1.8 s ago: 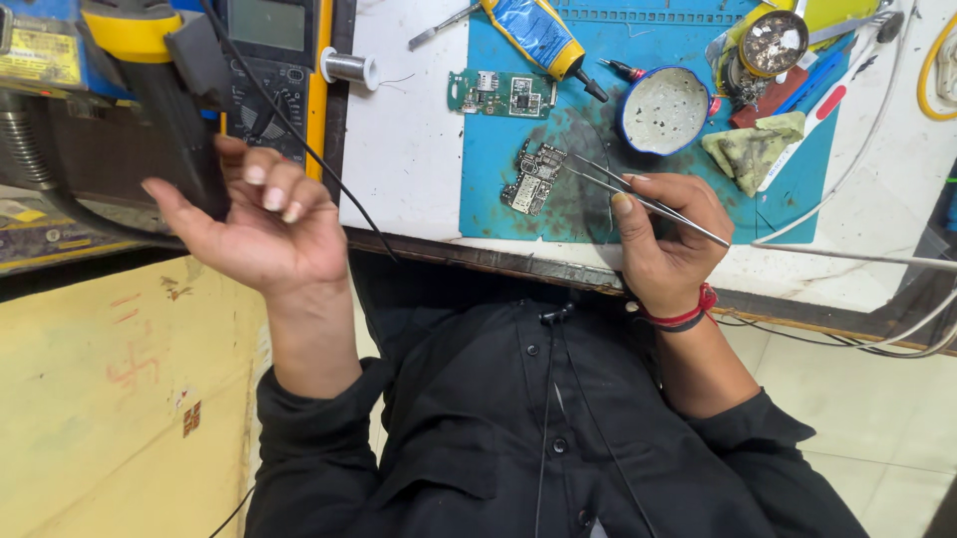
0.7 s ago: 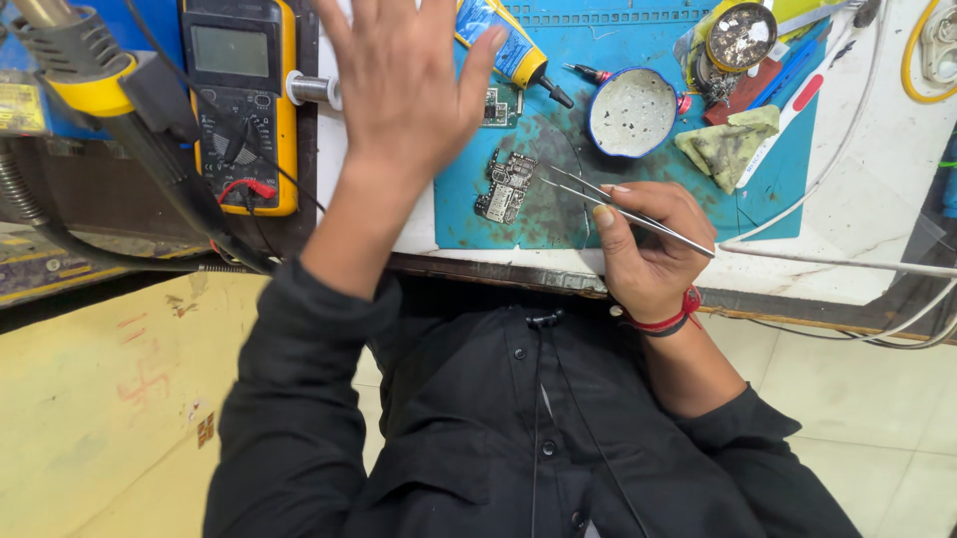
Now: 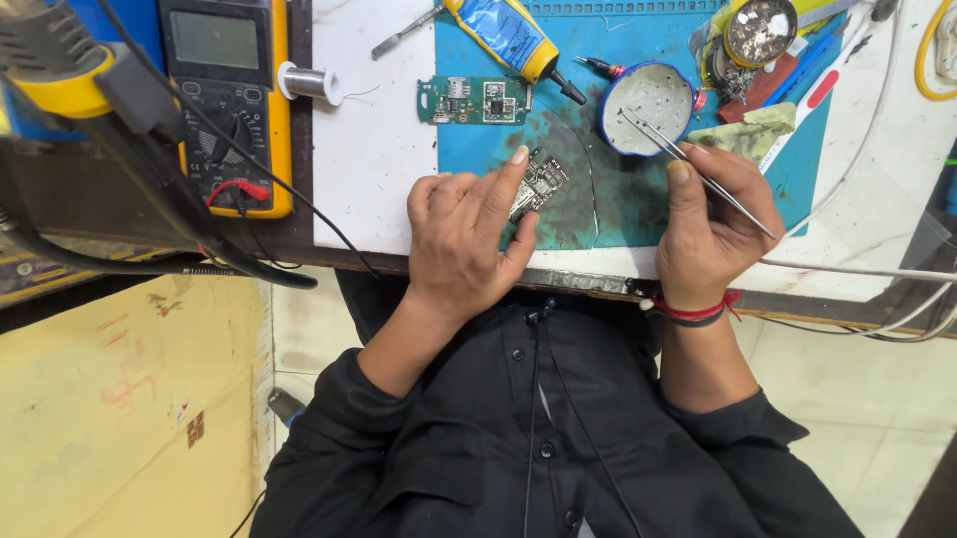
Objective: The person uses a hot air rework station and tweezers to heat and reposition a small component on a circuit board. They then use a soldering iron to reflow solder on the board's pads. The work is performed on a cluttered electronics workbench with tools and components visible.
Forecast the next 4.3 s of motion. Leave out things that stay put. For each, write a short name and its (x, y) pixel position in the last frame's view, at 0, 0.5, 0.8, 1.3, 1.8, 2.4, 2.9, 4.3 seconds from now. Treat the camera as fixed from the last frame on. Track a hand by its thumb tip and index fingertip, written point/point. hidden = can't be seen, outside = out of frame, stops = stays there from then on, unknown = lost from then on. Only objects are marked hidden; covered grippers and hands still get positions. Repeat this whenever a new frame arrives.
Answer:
metal tweezers: (697, 173) (687, 168) (696, 167) (693, 164) (693, 159) (667, 212) (644, 228) (648, 232)
right hand: (678, 166)/(699, 153) (662, 160)/(682, 145) (677, 160)/(696, 145) (675, 159)/(692, 144) (677, 153)/(692, 139) (651, 204)/(664, 194) (617, 214)/(635, 211) (620, 215)/(640, 213)

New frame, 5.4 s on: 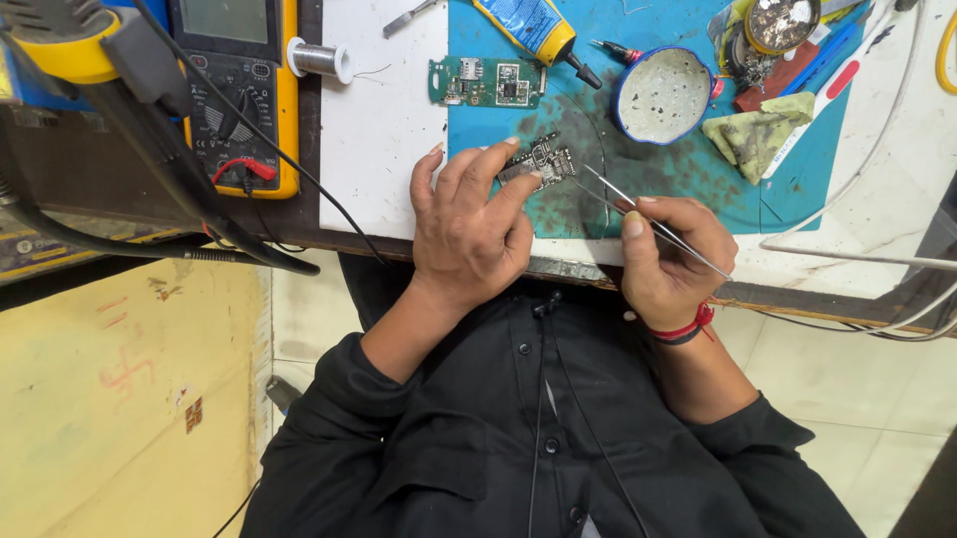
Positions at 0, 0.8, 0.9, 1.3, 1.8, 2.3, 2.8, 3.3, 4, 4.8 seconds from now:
metal tweezers: (652, 223) (646, 219) (646, 219) (647, 219) (647, 220) (640, 220) (640, 220) (640, 226) (640, 230) (604, 179)
left hand: (517, 209)/(531, 175) (528, 207)/(534, 182) (528, 207)/(534, 182) (529, 208)/(535, 182) (529, 208)/(534, 182) (529, 207)/(534, 184) (528, 207)/(533, 184) (529, 203)/(533, 174) (529, 202)/(534, 169) (416, 355)/(428, 333)
right hand: (635, 213)/(646, 202) (621, 208)/(634, 199) (621, 207)/(635, 199) (622, 206)/(636, 198) (622, 207)/(633, 198) (619, 207)/(631, 198) (617, 207)/(629, 201) (617, 210)/(628, 207) (617, 213)/(625, 212) (561, 221)/(584, 176)

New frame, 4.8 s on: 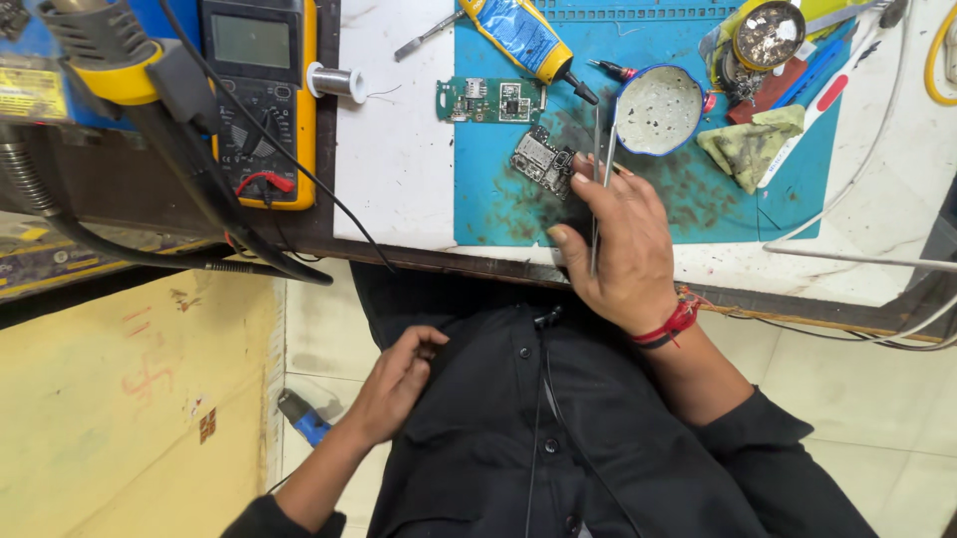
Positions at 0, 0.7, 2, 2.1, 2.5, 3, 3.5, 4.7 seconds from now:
metal tweezers: (601, 187) (594, 239) (407, 414) (371, 433) (383, 228) (457, 195) (465, 195) (457, 198)
dark gray soldering iron: hidden hidden hidden outside (617, 195) (619, 235) (612, 250) (620, 247)
left hand: (423, 360)/(435, 341) (426, 346)/(424, 362) (444, 396)/(431, 370) (421, 410)/(404, 382) (433, 227)/(424, 202) (494, 190)/(482, 176) stops
right hand: (561, 228)/(581, 184) (563, 263)/(564, 230) unknown

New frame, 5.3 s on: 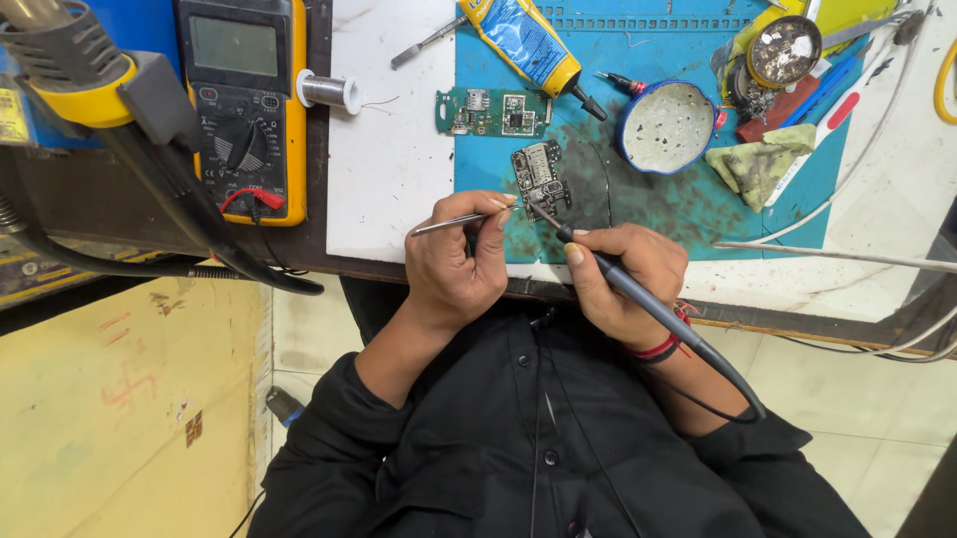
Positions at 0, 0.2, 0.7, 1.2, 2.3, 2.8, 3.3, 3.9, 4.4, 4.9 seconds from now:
metal tweezers: (467, 220) (466, 219) (465, 219) (465, 222) (466, 219) (445, 220) (435, 224) (463, 224) (485, 235) (485, 233)
dark gray soldering iron: (622, 281) (622, 280) (620, 279) (620, 281) (621, 279) (582, 223) (573, 215) (617, 240) (634, 291) (629, 286)
left hand: (505, 209)/(492, 200) (505, 207)/(492, 201) (505, 209)/(492, 200) (505, 209)/(490, 200) (505, 206)/(492, 200) (492, 212)/(474, 202) (480, 216)/(460, 203) (509, 215)/(492, 203) (525, 220)/(509, 217) (525, 219)/(509, 215)
right hand: (572, 243)/(585, 237) (571, 243)/(583, 237) (568, 242)/(581, 237) (567, 243)/(581, 238) (571, 238)/(582, 227) (549, 218)/(563, 174) (546, 215)/(554, 167) (581, 220)/(608, 171) (589, 249)/(602, 247) (584, 244)/(598, 244)

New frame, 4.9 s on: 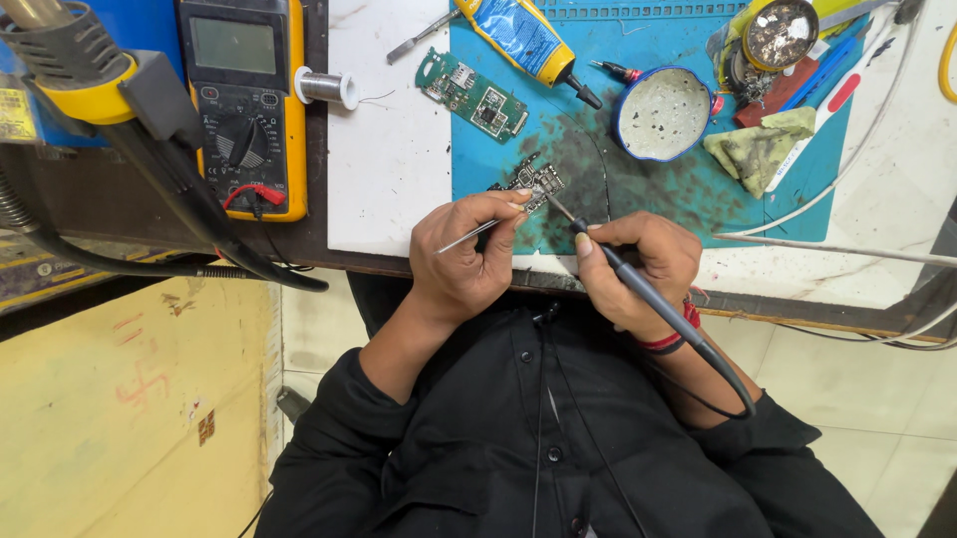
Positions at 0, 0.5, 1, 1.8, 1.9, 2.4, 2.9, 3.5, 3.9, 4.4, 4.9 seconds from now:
dark gray soldering iron: (630, 276) (623, 265) (615, 241) (626, 279) (625, 279) (625, 278) (626, 273) (626, 274) (626, 279) (631, 265) (629, 268)
right hand: (584, 236)/(598, 235) (578, 232)/(586, 210) (577, 230)/(609, 190) (579, 240)/(591, 232) (579, 239)/(591, 231) (580, 236)/(592, 229) (580, 235)/(589, 227) (582, 234)/(591, 228) (581, 239)/(591, 232) (575, 230)/(596, 214) (571, 227)/(590, 222)

